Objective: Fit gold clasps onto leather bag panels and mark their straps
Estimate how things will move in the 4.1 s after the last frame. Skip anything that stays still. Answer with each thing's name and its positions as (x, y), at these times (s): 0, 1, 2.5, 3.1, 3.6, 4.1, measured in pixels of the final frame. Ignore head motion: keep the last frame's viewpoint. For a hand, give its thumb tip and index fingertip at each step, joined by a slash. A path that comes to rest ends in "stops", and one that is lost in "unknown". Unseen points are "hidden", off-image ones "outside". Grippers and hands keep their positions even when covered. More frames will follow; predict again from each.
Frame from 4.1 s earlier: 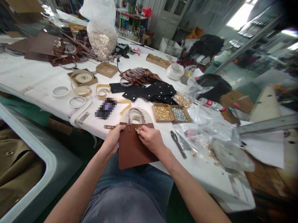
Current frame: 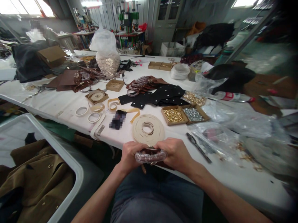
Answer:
brown leather bag panel with handle and beige backing: (151, 157) (161, 153) (187, 171) (165, 177) (155, 158) (150, 138)
left hand: (145, 152)/(149, 150) (150, 145)/(147, 145) (169, 173)/(169, 146) (150, 154)/(151, 148) (141, 137)/(137, 137) (139, 124)/(133, 124)
right hand: (156, 152)/(158, 152) (155, 157)/(152, 146) unknown

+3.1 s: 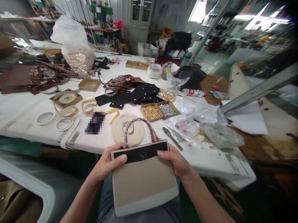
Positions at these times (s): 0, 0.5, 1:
brown leather bag panel with handle and beige backing: (143, 175) (134, 157) (131, 137)
left hand: (127, 156)/(130, 148) (120, 138)/(116, 139) (118, 125)/(112, 125)
right hand: (158, 152)/(151, 144) (143, 138)/(141, 134) (135, 121)/(142, 115)

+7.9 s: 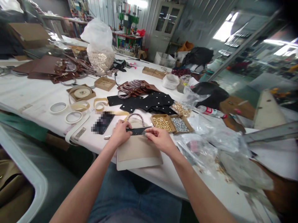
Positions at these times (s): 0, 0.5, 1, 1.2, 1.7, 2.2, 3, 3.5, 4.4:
right hand: (146, 134)/(144, 132) (140, 131)/(136, 133) (139, 131)/(136, 132) (140, 131)/(136, 132) (142, 133)/(135, 134) (144, 138)/(136, 133) (148, 141)/(141, 132) (145, 139)/(137, 134) (168, 143)/(166, 138)

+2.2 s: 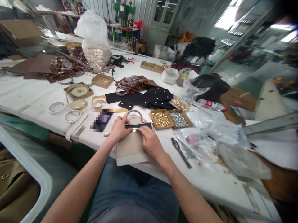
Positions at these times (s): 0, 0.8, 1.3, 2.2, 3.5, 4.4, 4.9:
black metal hand tool: (181, 152) (181, 152) (181, 152) hidden (133, 117) (128, 116) (130, 116)
right hand: (142, 134)/(135, 130) (147, 137)/(140, 128) (144, 135)/(135, 130) (166, 138)/(165, 133) (135, 109)/(140, 121) (132, 109)/(136, 120) (134, 106)/(139, 119)

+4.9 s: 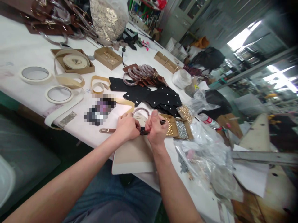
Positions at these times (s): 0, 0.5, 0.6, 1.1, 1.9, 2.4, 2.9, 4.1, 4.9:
black metal hand tool: (154, 126) (152, 125) (150, 123) (156, 131) (147, 122) (143, 121) (144, 128) (152, 132) (142, 123)
right hand: (157, 110)/(154, 126) (154, 107)/(153, 124) (150, 102)/(151, 119) (168, 114)/(162, 130) (149, 97)/(153, 112) (138, 96)/(145, 107) (145, 108)/(146, 124) (157, 117)/(153, 134) (143, 97)/(147, 112)

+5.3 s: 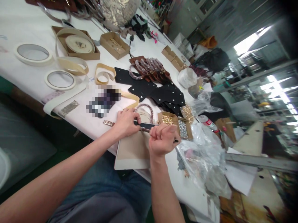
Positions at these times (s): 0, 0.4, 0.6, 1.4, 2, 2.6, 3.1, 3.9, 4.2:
brown leather bag panel with handle and beige backing: (136, 147) (134, 147) (135, 147) (138, 147) (137, 148) (137, 148) (141, 148) (152, 150) (241, 198)
small silver backing plate: hidden hidden hidden hidden hidden hidden (144, 130) (151, 128) (216, 148)
black metal hand tool: (159, 136) (154, 133) (157, 126) (146, 120) (152, 124) (162, 130) (189, 167) outside outside
left hand: (138, 126)/(139, 124) (138, 126)/(139, 124) (138, 126)/(140, 123) (138, 125)/(139, 123) (138, 126)/(139, 123) (139, 126)/(139, 123) (141, 127)/(140, 124) (137, 139)/(130, 122) outside/(182, 154)
right hand: (175, 125)/(163, 139) (164, 123)/(155, 137) (164, 108)/(157, 124) (142, 90)/(149, 102) (152, 99)/(155, 114) (164, 110)/(161, 125) (178, 144)/(180, 147) (176, 145)/(164, 145) outside/(257, 210)

